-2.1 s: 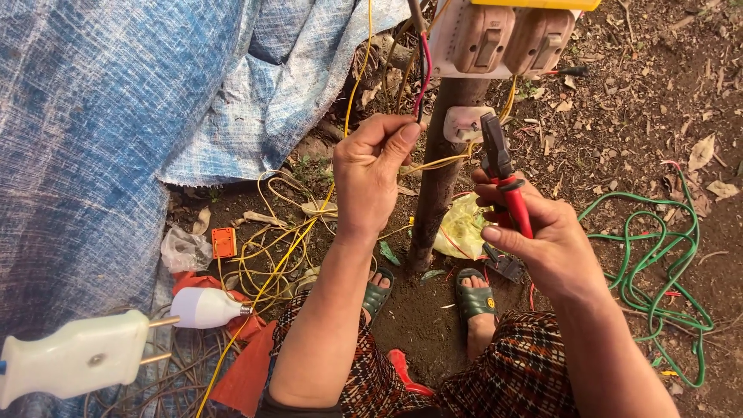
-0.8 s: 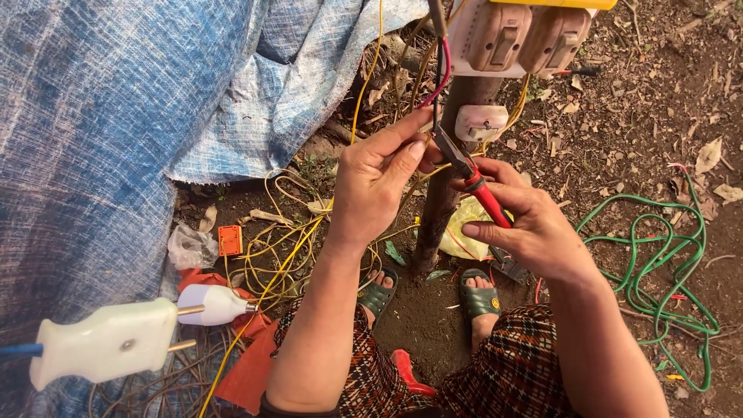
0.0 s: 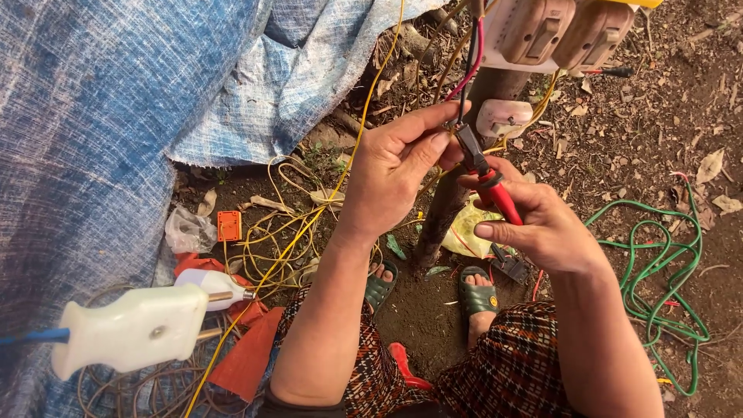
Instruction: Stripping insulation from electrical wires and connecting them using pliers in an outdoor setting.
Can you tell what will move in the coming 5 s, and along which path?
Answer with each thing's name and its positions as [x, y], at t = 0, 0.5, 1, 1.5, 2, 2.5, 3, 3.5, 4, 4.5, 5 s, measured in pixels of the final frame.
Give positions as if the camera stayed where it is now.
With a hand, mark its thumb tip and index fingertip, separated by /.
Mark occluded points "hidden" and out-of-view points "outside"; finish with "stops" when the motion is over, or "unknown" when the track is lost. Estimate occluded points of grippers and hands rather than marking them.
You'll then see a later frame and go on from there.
red-handled pliers: [488, 178] [487, 180] [493, 182] [494, 182] [487, 175] [505, 170] [536, 161] [514, 176] [487, 154] [496, 152] [485, 156]
cable with red and black wires: [476, 49] [482, 50] [484, 50] [489, 51] [480, 46] [457, 38] [444, 37] [444, 27] [461, 45] [482, 56] [475, 57]
left hand: [447, 142]/[460, 108] [446, 145]/[456, 109] [452, 140]/[460, 112] [452, 144]/[463, 111] [447, 138]/[459, 105] [445, 129]/[445, 95] [433, 104]/[437, 102] [439, 112]/[442, 74] [430, 126]/[445, 96] [443, 144]/[462, 105] [443, 150]/[467, 115]
right hand: [478, 241]/[461, 194] [478, 244]/[458, 194] [487, 249]/[467, 203] [485, 245]/[466, 196] [474, 235]/[462, 186] [494, 232]/[480, 190] [514, 222]/[507, 171] [496, 235]/[493, 187] [476, 198]/[481, 160] [482, 173]/[484, 149] [476, 191]/[469, 158]

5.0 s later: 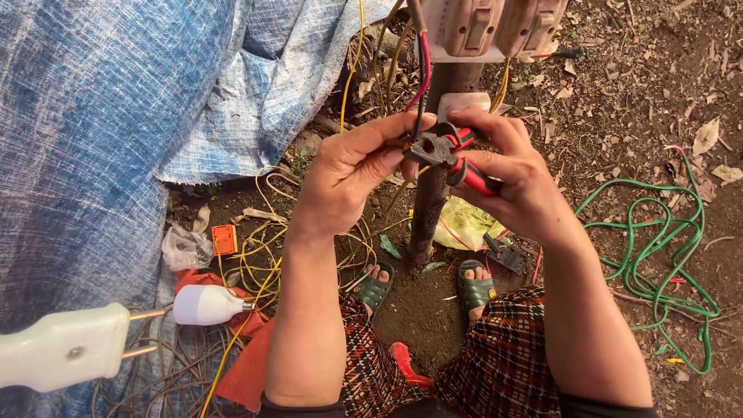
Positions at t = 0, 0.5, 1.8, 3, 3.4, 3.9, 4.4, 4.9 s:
red-handled pliers: [456, 157] [457, 156] [529, 150] [500, 150] [501, 152] [505, 152] [508, 149] [508, 138]
cable with red and black wires: [425, 65] [423, 63] [411, 37] [420, 45] [419, 43] [421, 37] [410, 30] [418, 46]
left hand: [406, 156]/[424, 121] [402, 151]/[419, 120] [421, 109]/[419, 67] [426, 108]/[415, 93] [414, 105]/[416, 85] [427, 111]/[438, 86] [426, 111]/[392, 47] [409, 104]/[412, 79]
right hand: [451, 191]/[439, 160] [452, 174]/[448, 155] [492, 191]/[497, 168] [470, 190]/[470, 162] [469, 192]/[470, 165] [473, 194]/[475, 165] [477, 192]/[478, 161] [467, 185]/[473, 153]

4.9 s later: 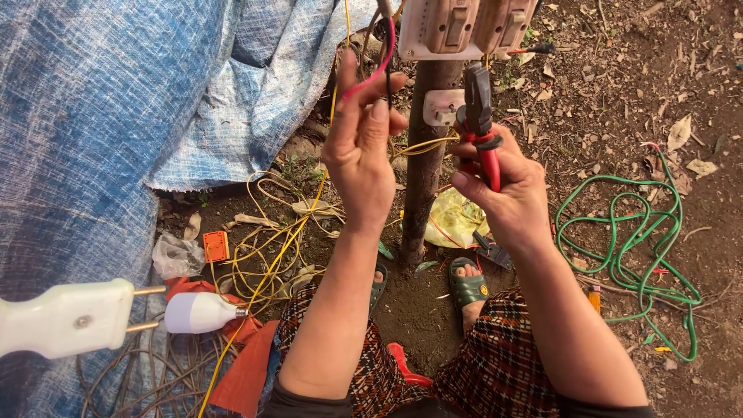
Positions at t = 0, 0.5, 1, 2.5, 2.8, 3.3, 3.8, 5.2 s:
red-handled pliers: [483, 136] [478, 80] [479, 51] [499, 46] [490, 46] [506, 42] [518, 35] [520, 39]
cable with red and black wires: [389, 51] [420, 53] [439, 54] [461, 70] [458, 71] [470, 59] [479, 47] [478, 50]
left hand: [384, 107]/[384, 82] [421, 112]/[435, 88] [410, 101]/[412, 60] [428, 143]/[453, 142] [434, 141]/[450, 148] [456, 129]/[452, 131] [451, 138]/[461, 92] [465, 133]/[456, 116]
right hand: [447, 183]/[451, 152] [429, 128]/[431, 106] [437, 110]/[437, 103] [462, 111]/[455, 113] [461, 124]/[454, 113] [463, 109]/[469, 93] [459, 97]/[472, 102] [467, 103]/[477, 105]

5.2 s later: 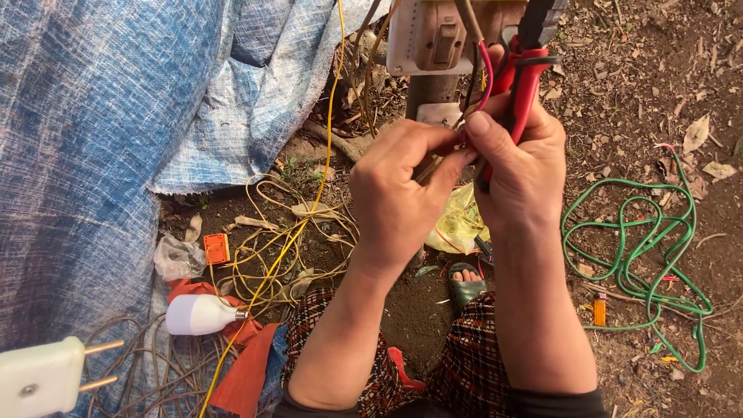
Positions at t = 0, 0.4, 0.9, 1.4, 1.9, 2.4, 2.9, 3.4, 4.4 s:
red-handled pliers: [528, 59] [526, 65] [535, 61] [521, 67] [524, 71] [533, 75] [558, 76] [554, 67] [544, 71]
cable with red and black wires: [483, 70] [480, 75] [491, 70] [475, 72] [475, 70] [471, 69] [470, 74] [473, 73] [447, 83]
left hand: [469, 155]/[458, 139] [466, 167]/[465, 165] [460, 138]/[466, 118] [454, 155]/[458, 132] [457, 156]/[459, 130] [461, 151]/[468, 131] [474, 150]/[478, 131] [467, 154]/[475, 131] [468, 169]/[472, 158]
right hand: [471, 124]/[482, 126] [473, 132]/[485, 125] [485, 125]/[494, 116] [472, 130]/[479, 117] [462, 137]/[473, 122] [460, 139]/[475, 126] [474, 132]/[483, 115] [475, 134]/[489, 108] [450, 144]/[472, 118]

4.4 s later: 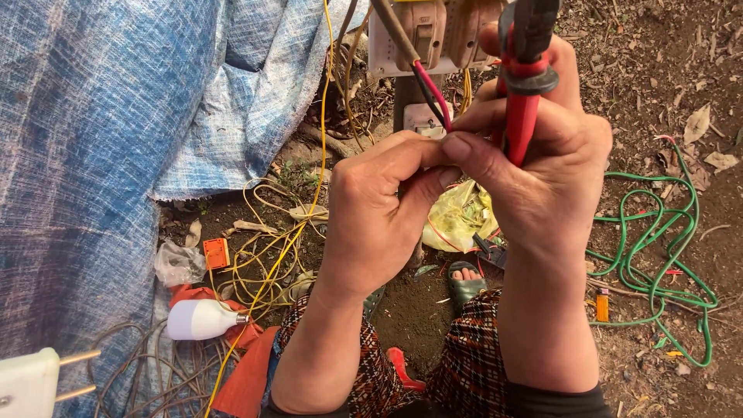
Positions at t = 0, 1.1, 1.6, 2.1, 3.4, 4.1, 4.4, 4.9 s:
red-handled pliers: [526, 77] [545, 96] [541, 106] [533, 114] [509, 126] [529, 78] [515, 95] [518, 98]
cable with red and black wires: [430, 91] [407, 87] [397, 92] [395, 89] [395, 90] [380, 87] [385, 89] [390, 94]
left hand: [455, 175]/[458, 165] [459, 147]/[464, 132] [445, 162]/[451, 136] [434, 153]/[443, 138] [417, 151]/[422, 129] [420, 144]/[416, 119] [429, 143]/[422, 117] [437, 147]/[431, 126]
right hand: [436, 151]/[456, 125] [460, 155]/[471, 145] [456, 162]/[468, 159] [451, 163]/[461, 159] [439, 164]/[451, 148] [443, 146]/[458, 134] [438, 158]/[444, 142] [441, 157]/[445, 133]

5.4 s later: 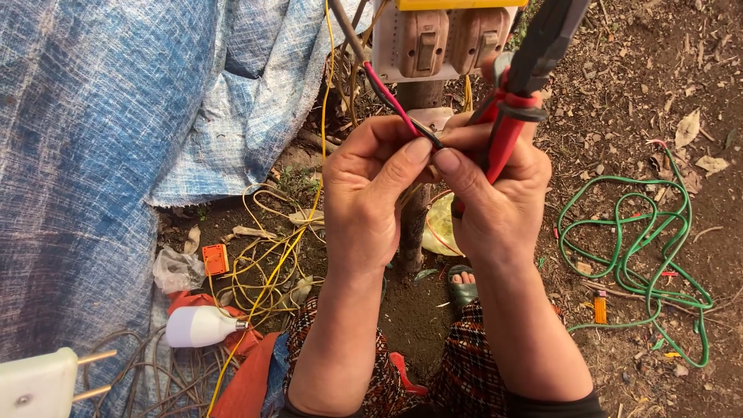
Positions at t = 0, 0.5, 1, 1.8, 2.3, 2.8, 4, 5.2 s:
red-handled pliers: [518, 103] [517, 97] [527, 97] [486, 104] [518, 66] [513, 92] [496, 139] [453, 137]
cable with red and black wires: [388, 95] [383, 92] [395, 92] [397, 84] [409, 88] [367, 84] [363, 86] [399, 71]
left hand: [420, 151]/[420, 133] [417, 147]/[424, 124] [435, 161]/[382, 82] [433, 150]/[347, 73] [444, 161]/[362, 72] [413, 147]/[332, 67] [400, 152]/[361, 93] [411, 159]/[383, 98]
right hand: [438, 160]/[450, 146] [435, 155]/[446, 141] [442, 154]/[455, 140] [428, 124]/[434, 109] [452, 137]/[446, 118] [456, 160]/[454, 128] [441, 187]/[451, 146] [427, 127]/[449, 146]

